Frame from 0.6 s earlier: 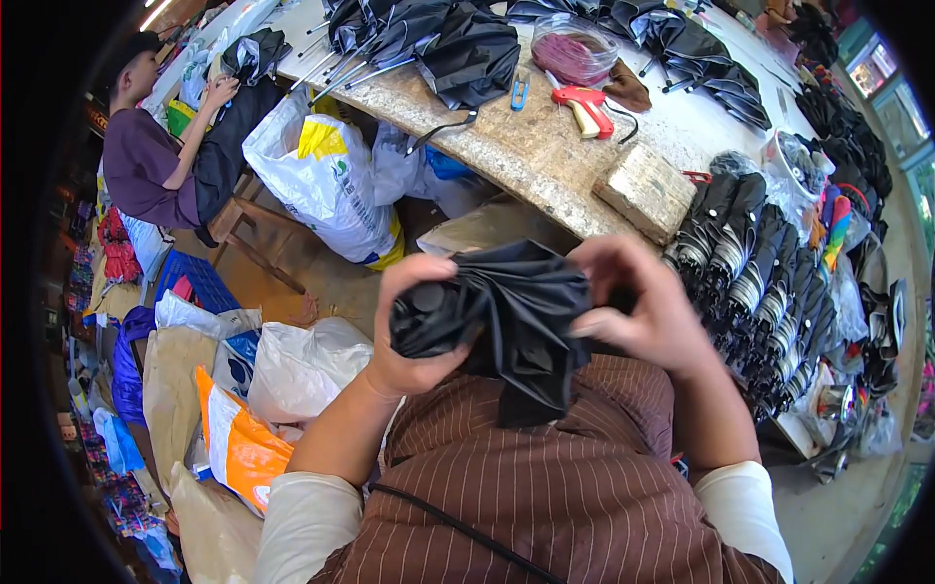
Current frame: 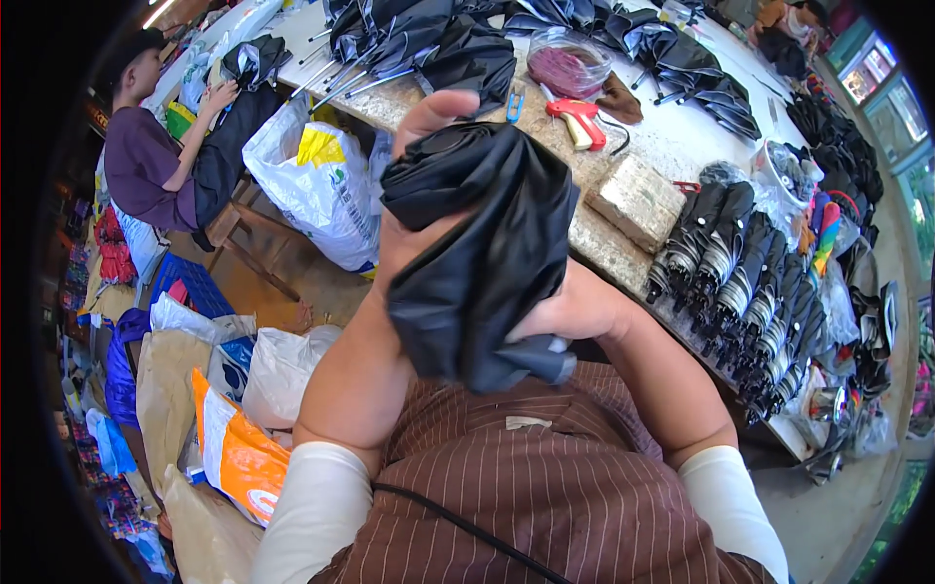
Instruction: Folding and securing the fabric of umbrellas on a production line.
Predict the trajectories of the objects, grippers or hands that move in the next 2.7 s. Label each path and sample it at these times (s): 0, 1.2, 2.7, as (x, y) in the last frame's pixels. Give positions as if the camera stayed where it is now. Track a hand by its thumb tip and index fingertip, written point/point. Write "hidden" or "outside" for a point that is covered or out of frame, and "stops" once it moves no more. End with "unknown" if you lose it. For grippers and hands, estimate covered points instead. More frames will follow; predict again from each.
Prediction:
black folding umbrella: (479, 251) (463, 243) (508, 304)
left hand: (507, 261)/(499, 143) (442, 202)/(444, 172) (495, 257)/(483, 197)
right hand: (496, 340)/(475, 270) (562, 352)/(573, 312) (528, 342)/(545, 251)

